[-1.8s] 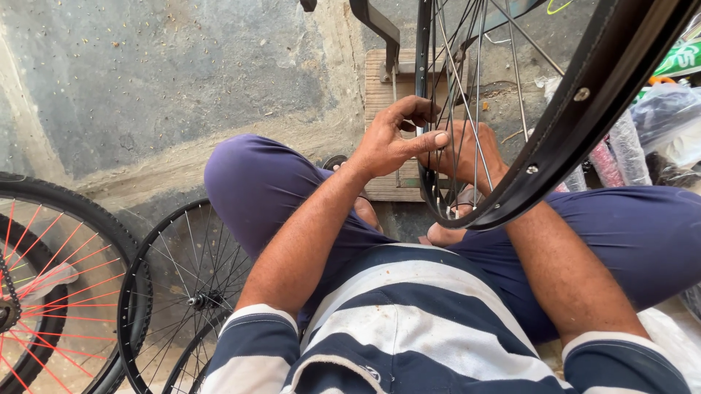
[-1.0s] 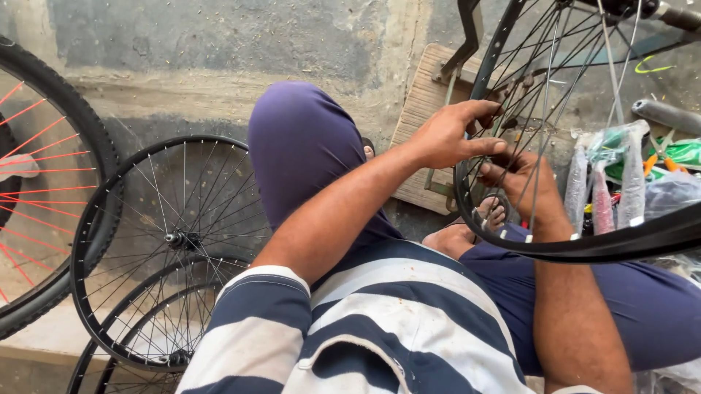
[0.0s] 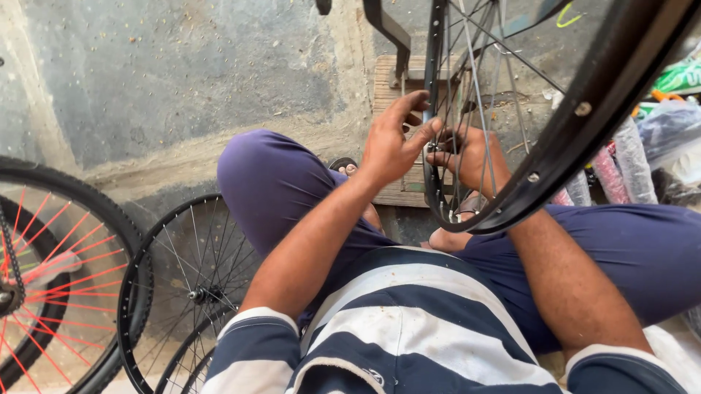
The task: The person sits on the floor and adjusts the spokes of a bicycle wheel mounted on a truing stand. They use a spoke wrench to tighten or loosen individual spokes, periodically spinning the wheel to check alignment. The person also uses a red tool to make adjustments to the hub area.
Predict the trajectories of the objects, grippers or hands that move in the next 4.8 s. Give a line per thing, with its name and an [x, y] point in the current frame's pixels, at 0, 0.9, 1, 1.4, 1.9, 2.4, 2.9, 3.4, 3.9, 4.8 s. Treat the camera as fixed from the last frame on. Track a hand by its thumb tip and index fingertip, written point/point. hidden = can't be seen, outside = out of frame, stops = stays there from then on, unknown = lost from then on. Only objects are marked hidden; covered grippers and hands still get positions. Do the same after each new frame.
black spoked bicycle wheel: [526, 88] [519, 90] [518, 90] [520, 89] [533, 87] [521, 81] [521, 81] [521, 81] [521, 81] outside
small metal spoke wrench: [434, 147] [469, 122] [468, 121] [472, 122] [474, 116] [477, 119] [483, 122] [480, 123] hidden hidden
left hand: [442, 122]/[428, 92] [429, 222]/[430, 200] [431, 222]/[432, 199] [433, 220]/[434, 199] [516, 50]/outside [401, 154]/[397, 138] [393, 150]/[390, 135] [388, 176]/[386, 160] [405, 199]/[409, 175] outside
right hand: [430, 157]/[441, 139] [465, 129]/[480, 122] [466, 128]/[480, 120] [467, 128]/[481, 120] [473, 121]/[483, 110] [475, 126]/[488, 119] [480, 125]/[491, 117] [476, 126]/[487, 118] [447, 122]/[459, 108] [484, 112]/[491, 103]

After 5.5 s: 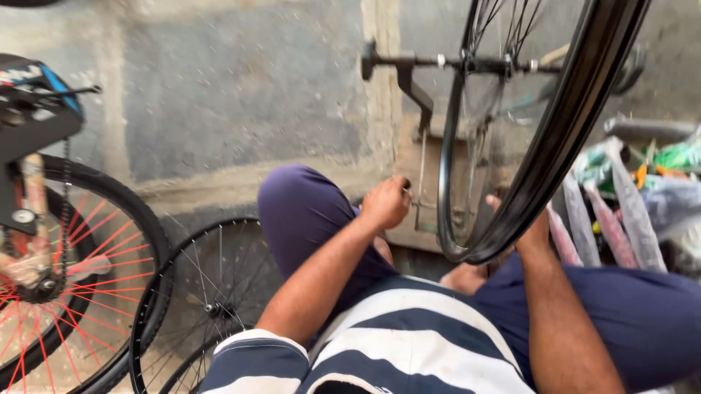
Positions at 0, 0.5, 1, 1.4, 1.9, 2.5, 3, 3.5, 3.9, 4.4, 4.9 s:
black spoked bicycle wheel: [515, 93] [515, 93] [515, 93] [515, 93] [515, 93] [531, 59] [509, 117] [509, 117] [509, 117] [509, 117] [537, 45]
left hand: [412, 193]/[408, 187] [412, 205]/[407, 206] [413, 206]/[408, 208] [414, 206]/[413, 204] [421, 195]/[418, 184] outside [393, 167]/[393, 169] [404, 174]/[399, 171] [400, 174]/[397, 170] [396, 198]/[390, 172] [508, 199]/[495, 146]
right hand: [488, 200]/[505, 196] [485, 203]/[495, 192] [486, 205]/[496, 194] [474, 205]/[478, 208] [468, 205]/[468, 201] [529, 50]/[518, 51] [522, 78]/[523, 59] [435, 250]/[467, 193] [428, 233]/[468, 182] [427, 222]/[459, 180] [493, 164]/[506, 129]

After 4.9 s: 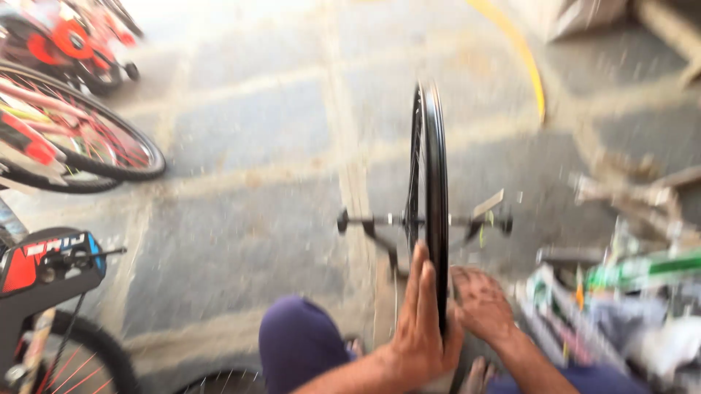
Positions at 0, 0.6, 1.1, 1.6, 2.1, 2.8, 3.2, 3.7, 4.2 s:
left hand: [447, 313]/[421, 272] [374, 206]/[360, 192] [364, 199]/[356, 205] [363, 202]/[356, 209] [363, 204]/[355, 208] [361, 207]/[350, 209] [358, 208]/[349, 211] [358, 209]/[349, 213] [371, 197]/[359, 192]
right hand: [453, 295]/[455, 265] [476, 199]/[490, 201] [477, 198]/[487, 195] [470, 201]/[480, 206] [461, 210]/[480, 206] [472, 208]/[486, 213] [500, 212]/[489, 221] [499, 235]/[495, 220] [499, 219]/[490, 220]

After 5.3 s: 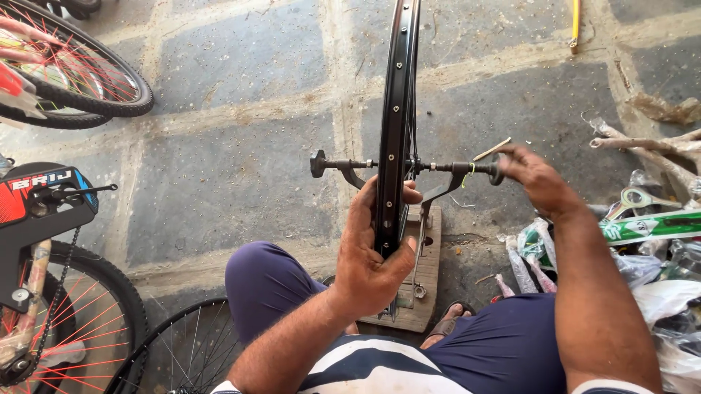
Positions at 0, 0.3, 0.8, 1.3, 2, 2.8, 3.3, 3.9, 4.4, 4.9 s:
black spoked bicycle wheel: [395, 162] [392, 160] [396, 98] [404, 92] [513, 97] hidden hidden hidden [549, 95] [549, 95]
black spoked bicycle wheel: [186, 352] [186, 352] [186, 352] [186, 352] [186, 352] outside outside outside [397, 27] [570, 130]
metal truing stand with wooden base: [422, 224] [423, 223] [395, 225] stops
left hand: [407, 242]/[387, 174] [403, 234]/[384, 164] [427, 130]/[411, 74] [430, 100]/[400, 59] [200, 291]/[192, 292] [285, 391]/[282, 376] [285, 373]/[283, 368] [99, 336]/[93, 336] [430, 340]/[450, 323] outside
right hand: [504, 159]/[499, 151] [504, 167]/[505, 145] [408, 213]/[423, 176] [403, 162]/[418, 139] [602, 117]/[611, 119] unknown

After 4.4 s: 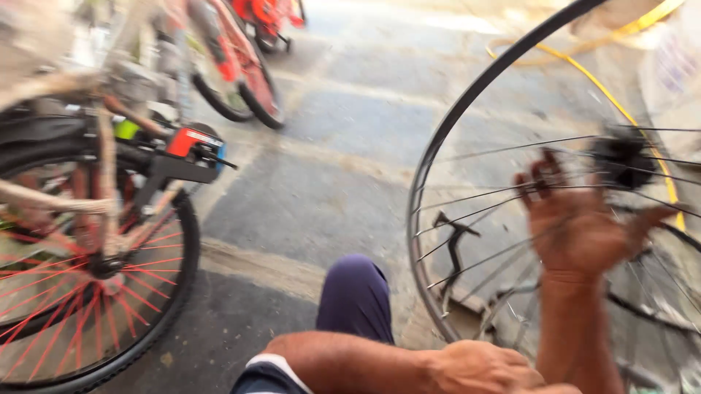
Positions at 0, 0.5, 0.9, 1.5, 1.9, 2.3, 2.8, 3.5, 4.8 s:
black spoked bicycle wheel: [592, 170] [666, 273] [573, 274] [539, 272] [530, 282] [530, 284] [530, 260] [491, 256] [509, 257]
metal truing stand with wooden base: [466, 301] [466, 301] [448, 322] [444, 319] [442, 316] [443, 317] [442, 315] [488, 318] [486, 326]
left hand: outside/[539, 387] outside [469, 263]/[469, 241] [475, 259]/[474, 247] [477, 258]/[476, 247] [480, 257]/[479, 247] [477, 256]/[477, 249] [488, 250]/[489, 248] [497, 245]/[495, 245]
right hand: [655, 216]/[578, 151] outside/[699, 275] [537, 267]/[539, 263] [513, 269]/[514, 270] [517, 271]/[518, 270] [519, 271]/[517, 271] [509, 265]/[509, 264] [496, 275]/[487, 271] [603, 300]/[585, 298]

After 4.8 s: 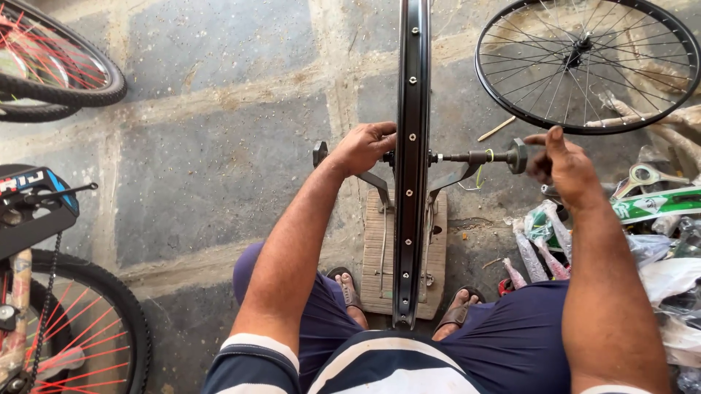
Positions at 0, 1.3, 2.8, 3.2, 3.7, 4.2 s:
metal truing stand with wooden base: [429, 219] [391, 213] stops
left hand: [404, 134]/[407, 130] [374, 125]/[350, 129] [370, 128]/[345, 138] stops
right hand: [537, 141]/[520, 142] [484, 134]/[502, 129] [486, 149]/[501, 133] [478, 138]/[504, 135] [480, 138]/[501, 139] [490, 141]/[506, 137]

